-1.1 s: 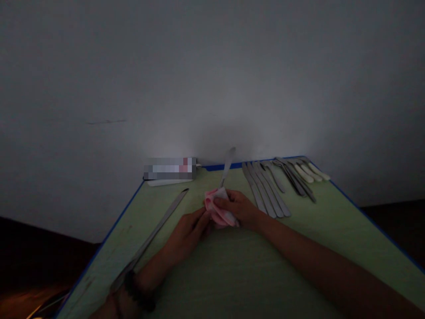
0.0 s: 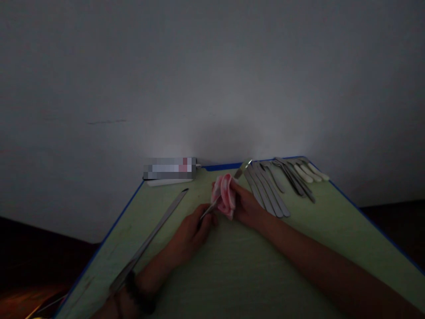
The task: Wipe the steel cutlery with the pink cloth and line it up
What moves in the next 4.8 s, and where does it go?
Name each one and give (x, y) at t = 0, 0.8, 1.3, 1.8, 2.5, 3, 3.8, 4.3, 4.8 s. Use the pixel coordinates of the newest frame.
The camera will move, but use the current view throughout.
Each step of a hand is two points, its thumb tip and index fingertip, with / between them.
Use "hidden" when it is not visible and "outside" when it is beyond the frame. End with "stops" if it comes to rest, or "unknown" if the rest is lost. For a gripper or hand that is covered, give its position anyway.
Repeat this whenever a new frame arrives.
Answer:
left hand: (214, 215)/(216, 220) (215, 218)/(215, 205) (216, 217)/(216, 204) (216, 215)/(217, 202) (215, 213)/(215, 199) (215, 213)/(217, 201) (217, 216)/(221, 210) stops
right hand: (229, 179)/(219, 184) (225, 187)/(221, 190) (224, 186)/(220, 186) (223, 184)/(217, 185) (220, 183)/(216, 185) (220, 184)/(216, 192) (224, 187)/(220, 195) (225, 184)/(216, 185) (225, 184)/(222, 192)

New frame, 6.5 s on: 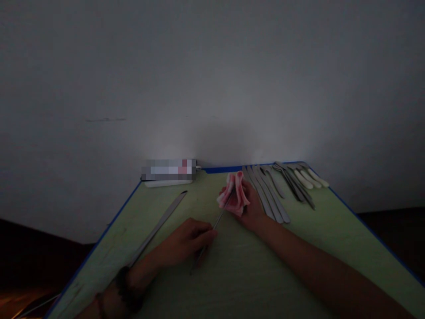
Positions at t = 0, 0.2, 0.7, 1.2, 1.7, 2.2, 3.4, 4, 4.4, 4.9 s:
pink cloth: (234, 192) (226, 199) (228, 194) (227, 195) (231, 192) (230, 193) (222, 199) stops
steel table knife: (216, 222) (219, 210) (214, 229) (215, 217) (214, 222) (220, 212) (226, 190) (226, 189) (227, 194) (226, 190)
left hand: (218, 231)/(205, 252) (217, 223)/(214, 246) (213, 242)/(202, 261) (213, 227)/(203, 251) (208, 234)/(204, 248) (215, 232)/(220, 235) (215, 217)/(213, 235) (217, 221)/(214, 240) (217, 220)/(213, 240) (218, 225)/(209, 244)
right hand: (239, 176)/(228, 186) (226, 186)/(221, 191) (233, 177)/(224, 189) (230, 180)/(223, 188) (235, 176)/(226, 184) (234, 177)/(225, 187) (219, 195)/(216, 195) (221, 191)/(214, 196) (224, 188)/(216, 195) (218, 195)/(214, 196)

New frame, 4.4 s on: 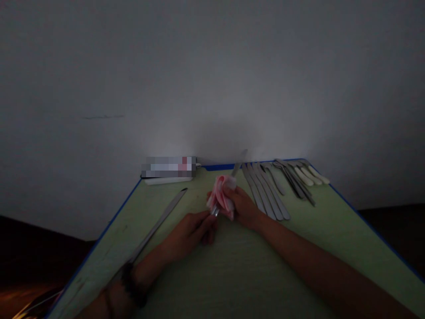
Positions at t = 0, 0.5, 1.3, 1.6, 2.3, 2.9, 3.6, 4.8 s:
right hand: (224, 185)/(215, 192) (218, 192)/(213, 193) stops

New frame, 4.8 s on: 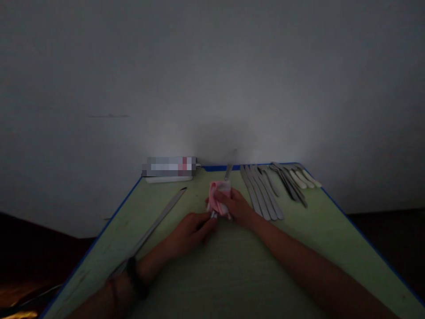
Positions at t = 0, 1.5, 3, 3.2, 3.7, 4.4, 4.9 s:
pink cloth: (219, 198) (227, 190) (221, 197) (222, 196) (250, 174) (227, 194) (219, 200)
steel table knife: (223, 189) (222, 204) (223, 196) (225, 199) (233, 207) (224, 207) (223, 186)
left hand: (217, 221)/(209, 238) (217, 228)/(217, 238) (219, 220)/(212, 236) (220, 227)/(210, 243) (222, 232)/(211, 249) (222, 231)/(212, 246) (218, 221)/(215, 236)
right hand: (215, 193)/(212, 195) (231, 178)/(222, 185) (222, 188)/(213, 200) (227, 182)/(216, 193) (260, 161)/(246, 165) (234, 177)/(221, 191) (217, 191)/(209, 201)

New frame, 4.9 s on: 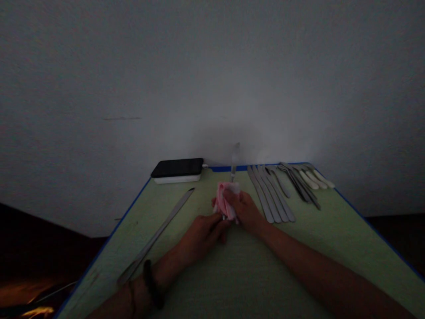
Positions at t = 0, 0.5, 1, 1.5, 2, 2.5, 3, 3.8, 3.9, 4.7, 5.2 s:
pink cloth: (228, 200) (231, 196) (227, 199) (227, 199) (229, 195) (226, 197) (231, 194) (255, 170) (260, 166) (260, 178) (232, 196)
steel table knife: (231, 185) (239, 183) (233, 181) (233, 182) (237, 183) (234, 185) (233, 192) (244, 198) (242, 195) (242, 205) (237, 190)
left hand: (227, 222)/(224, 237) (200, 195)/(194, 194) (185, 191)/(181, 172) (188, 193)/(187, 177) (233, 221)/(230, 227) (226, 208)/(220, 236) (229, 220)/(218, 238) (229, 220)/(215, 244) (230, 219)/(216, 241) (233, 226)/(222, 246) (221, 204)/(224, 228)
right hand: (226, 191)/(217, 201) (232, 184)/(223, 193) (226, 188)/(219, 197) (225, 189)/(220, 198) (234, 182)/(219, 189) (228, 188)/(216, 193) (236, 179)/(225, 186) unknown

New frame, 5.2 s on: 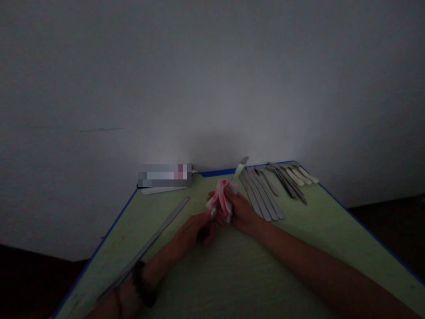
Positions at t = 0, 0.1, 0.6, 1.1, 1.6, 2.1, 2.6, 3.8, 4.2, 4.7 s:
pink cloth: (221, 199) (220, 199) (217, 203) (218, 204) (219, 205) (218, 204) (219, 201) (219, 204) (223, 200) (252, 167)
steel table knife: (226, 193) (226, 189) (223, 188) (225, 187) (225, 186) (226, 190) (227, 193) (223, 202) (227, 194) (237, 205)
left hand: (211, 209)/(215, 233) (213, 213)/(215, 230) (218, 216)/(217, 232) (216, 212)/(212, 237) (218, 214)/(215, 238) (222, 226)/(221, 244) (222, 226)/(215, 238) (226, 237)/(219, 237) (215, 225)/(213, 230) (224, 239)/(216, 256)
right hand: (225, 185)/(211, 196) (225, 186)/(211, 195) (213, 206)/(207, 200) (214, 204)/(209, 201) (215, 203)/(209, 202) (220, 192)/(209, 202) (223, 188)/(209, 201) (218, 192)/(211, 200) (225, 187)/(214, 200) (261, 153)/(250, 158)

